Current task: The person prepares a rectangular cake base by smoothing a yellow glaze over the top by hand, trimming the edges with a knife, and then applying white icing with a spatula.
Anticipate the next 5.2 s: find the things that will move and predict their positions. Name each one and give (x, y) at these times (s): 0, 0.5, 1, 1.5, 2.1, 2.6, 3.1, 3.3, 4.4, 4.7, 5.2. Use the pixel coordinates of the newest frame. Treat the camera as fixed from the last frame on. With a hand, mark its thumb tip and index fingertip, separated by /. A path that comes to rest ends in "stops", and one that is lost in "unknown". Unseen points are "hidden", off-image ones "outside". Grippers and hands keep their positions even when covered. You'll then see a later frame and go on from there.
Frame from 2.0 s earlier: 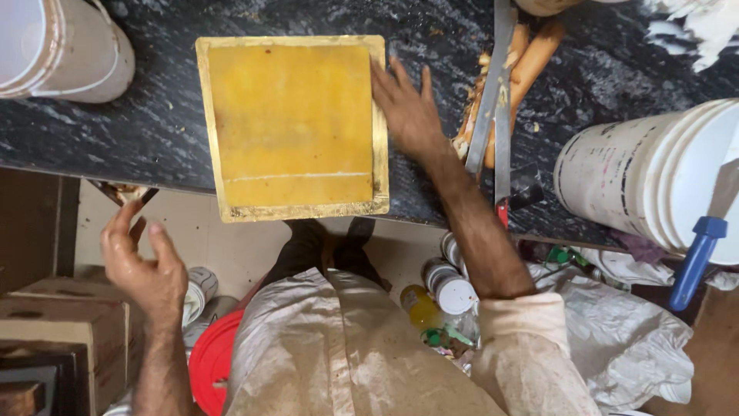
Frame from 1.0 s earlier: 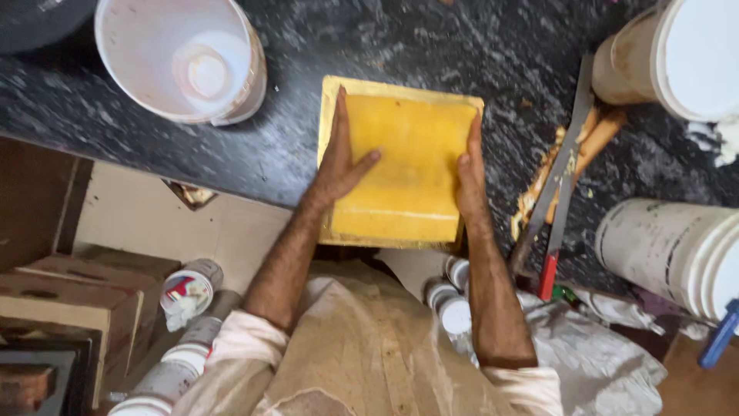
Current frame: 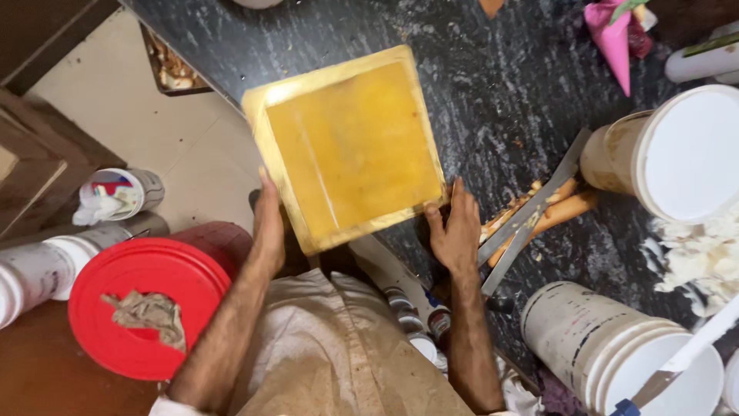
yellow cake on gold board: (346, 148) (324, 110) (332, 118) (325, 119) (327, 123) (387, 88) (387, 88) (387, 88) (394, 170) (402, 162) (336, 100)
left hand: (265, 182)/(289, 177) (295, 154)/(242, 106) (290, 90)/(251, 37) (295, 151)/(242, 105) (111, 77)/(94, 62) outside outside outside (361, 110)/(349, 59) (366, 80)/(359, 116) (208, 49)/(235, 56)
right hand: (429, 201)/(459, 175) (393, 132)/(409, 89) (400, 89)/(401, 70) (367, 141)/(398, 98) (368, 110)/(387, 83) outside outside outside (391, 247)/(373, 230) (409, 243)/(402, 235) (370, 193)/(366, 180)

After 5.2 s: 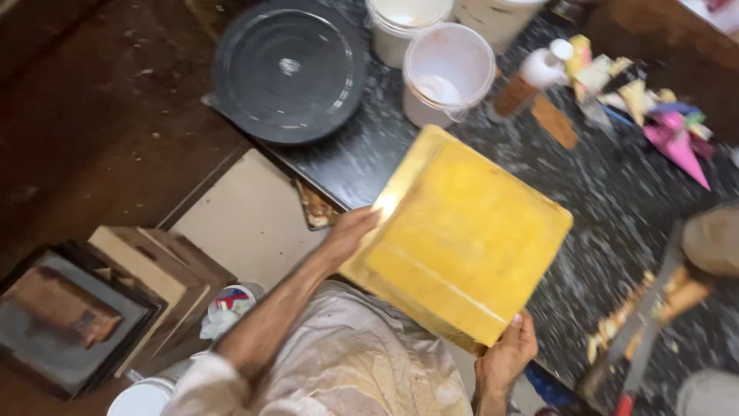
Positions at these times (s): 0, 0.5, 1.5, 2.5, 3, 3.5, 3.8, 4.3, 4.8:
yellow cake on gold board: (462, 237) (255, 139) (258, 112) (258, 112) (258, 112) (240, 99) (247, 96) (234, 111) (232, 123)
round white bucket lid: hidden hidden hidden outside (693, 320) (416, 73) (408, 53) outside outside
left hand: (377, 217)/(389, 218) (175, 172)/(190, 162) (334, 200)/(325, 184) (444, 225)/(435, 179) (351, 203)/(338, 180) (228, 175)/(211, 141) (201, 155)/(188, 133) (189, 181)/(176, 153) (181, 200)/(180, 171)
right hand: (516, 315)/(507, 302) (350, 136)/(339, 130) (548, 304)/(573, 288) outside (712, 270)/(730, 279) (411, 136)/(410, 115) (405, 110)/(395, 87) (378, 43)/(369, 19) (370, 21)/outside

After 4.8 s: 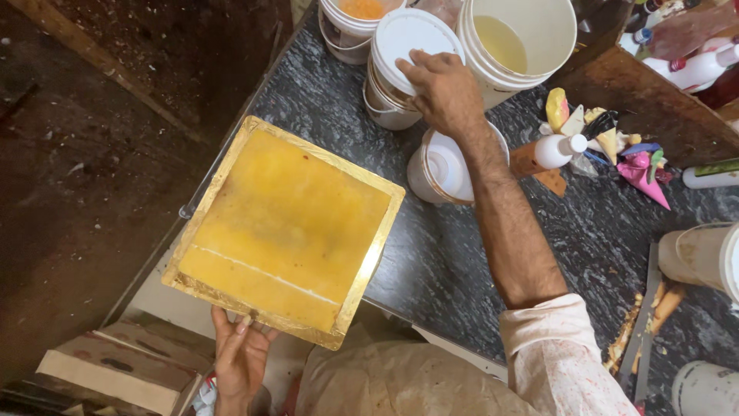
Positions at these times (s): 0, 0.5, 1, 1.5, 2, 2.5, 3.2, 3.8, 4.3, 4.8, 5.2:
yellow cake on gold board: (286, 229) (302, 224) (310, 237) (412, 263) (478, 275) stops
round white bucket lid: (416, 49) (419, 61) (403, 70) (517, 106) stops
long knife with dark wooden handle: (639, 329) (639, 329) (639, 329) (660, 347) (632, 337) (586, 301) (559, 301) (685, 391) (733, 405) stops
large white printed bucket: (707, 391) (707, 391) (707, 391) (707, 391) (707, 391) (707, 391) (707, 391) outside outside outside outside
clear plastic scraper: hidden hidden hidden hidden hidden hidden hidden hidden hidden (676, 414) outside
left hand: (245, 324)/(228, 284) (257, 312)/(240, 273) (254, 330)/(243, 292) (357, 326)/(354, 304) (478, 379)/(474, 370) (576, 387)/(547, 388) (521, 390)/(517, 396) outside outside (568, 364)/(558, 348) (534, 364)/(527, 351)
right hand: (415, 106)/(399, 66) (411, 114)/(404, 84) (378, 98)/(377, 77) (627, 369)/(631, 362) (639, 397)/(638, 384) (587, 312)/(579, 312) (567, 350)/(558, 331) outside outside/(635, 404) (649, 412)/outside outside

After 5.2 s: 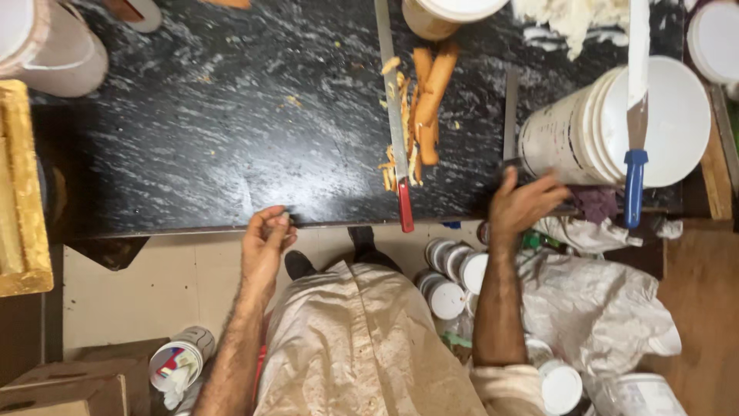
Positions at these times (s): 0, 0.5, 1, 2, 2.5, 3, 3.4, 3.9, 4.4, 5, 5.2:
long knife with red handle: (395, 121) (402, 132) (431, 151) (396, 122) (452, 143) (381, 161) (399, 98) (349, 54) (307, 40) (393, 113) (411, 135)
white-capped bottle of brown syrup: (132, 12) (132, 12) (132, 12) (132, 12) (132, 12) (132, 12) outside outside outside stops
pile of long cake trimmings: (420, 110) (420, 110) (420, 110) (420, 110) (420, 110) (341, 118) (324, 111) stops
flat brown cake crust piece: outside outside outside outside outside (276, 86) (293, 113) stops
small brown cake scrap: outside outside outside outside outside outside outside outside (176, 33) (54, 126) (54, 126)
left hand: (282, 219)/(280, 209) (272, 222)/(273, 212) (263, 243)/(263, 231) (258, 205)/(257, 194) outside (298, 111)/(283, 87) outside outside (227, 59)/(172, 50) (101, 310)/(102, 311) (111, 257)/(114, 258)
right hand: (494, 174)/(522, 180) (415, 189)/(419, 175) (441, 223)/(447, 198) (418, 204)/(420, 180) (452, 216)/(460, 210) (395, 196)/(395, 179) (409, 136)/(406, 114) (367, 79)/(355, 59) (325, 53)/(309, 39) (400, 158)/(399, 142) (399, 193)/(406, 178)

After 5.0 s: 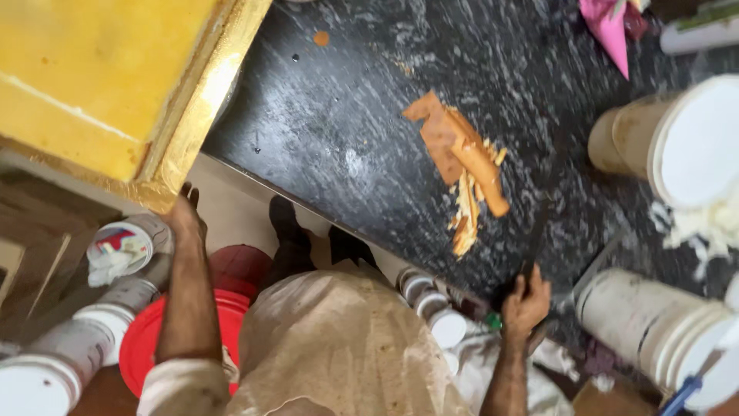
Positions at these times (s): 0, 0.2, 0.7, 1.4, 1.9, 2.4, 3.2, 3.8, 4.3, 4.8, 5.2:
yellow cake on gold board: (98, 81) (98, 81) (98, 81) (98, 81) (98, 81) (98, 81) (98, 81) (98, 81) (98, 81) (293, 35) (358, 120)
long knife with red handle: (539, 231) (534, 258) (515, 150) (476, 152) (454, 152) (415, 239) (312, 247) (399, 285) (485, 230) (579, 135) (615, 184)
pile of long cake trimmings: (473, 173) (473, 173) (484, 130) (460, 130) (309, 198) (296, 211) (275, 228) (224, 168) hidden hidden hidden
flat brown cake crust piece: (440, 141) (440, 141) (456, 93) (437, 83) hidden hidden hidden hidden hidden hidden hidden
small brown cake scrap: (420, 109) (420, 109) (420, 109) (414, 77) (298, 124) hidden hidden hidden hidden hidden hidden
metal tray of cake scraps: hidden hidden hidden (297, 205) (298, 224) (305, 223) (286, 228) (234, 171) hidden hidden hidden
left hand: (179, 154)/(177, 154) (213, 107)/(213, 108) (245, 107)/(246, 107) (278, 257)/(279, 254) (289, 277)/(286, 269) (284, 265)/(283, 262) (265, 278)/(270, 271) (224, 203)/(229, 200) (274, 105)/(283, 99) (186, 127)/(211, 79) (241, 185)/(252, 107)
right hand: (518, 271)/(529, 260) (490, 293)/(505, 287) (467, 233)/(484, 221) (481, 196)/(479, 177) (459, 216)/(461, 204) (456, 246)/(439, 231) (382, 292)/(357, 271) (449, 341)/(438, 323) (454, 308)/(468, 288) (554, 209)/(583, 188) (519, 308)/(538, 297)

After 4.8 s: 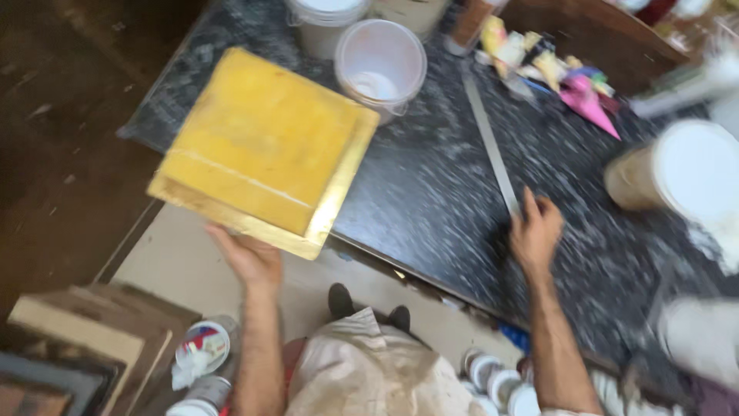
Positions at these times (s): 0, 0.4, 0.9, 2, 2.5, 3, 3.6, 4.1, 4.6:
yellow cake on gold board: (268, 148) (306, 181) (453, 226) (462, 189) stops
long knife with red handle: (494, 156) (537, 180) stops
purple cloth: (715, 415) (715, 415) (715, 415) outside outside outside outside (550, 403) (541, 372)
left hand: (210, 229)/(223, 198) (253, 249)/(253, 204) (441, 246)/(408, 200) (411, 261)/(410, 247) (512, 336)/(513, 338) outside outside (550, 365)/(548, 362) (521, 320)/(534, 349)
right hand: (511, 218)/(523, 193) (532, 318)/(543, 301) (667, 394)/(725, 406) (695, 386)/(707, 402) outside outside outside (520, 375)/(531, 358) (512, 394)/(549, 381)

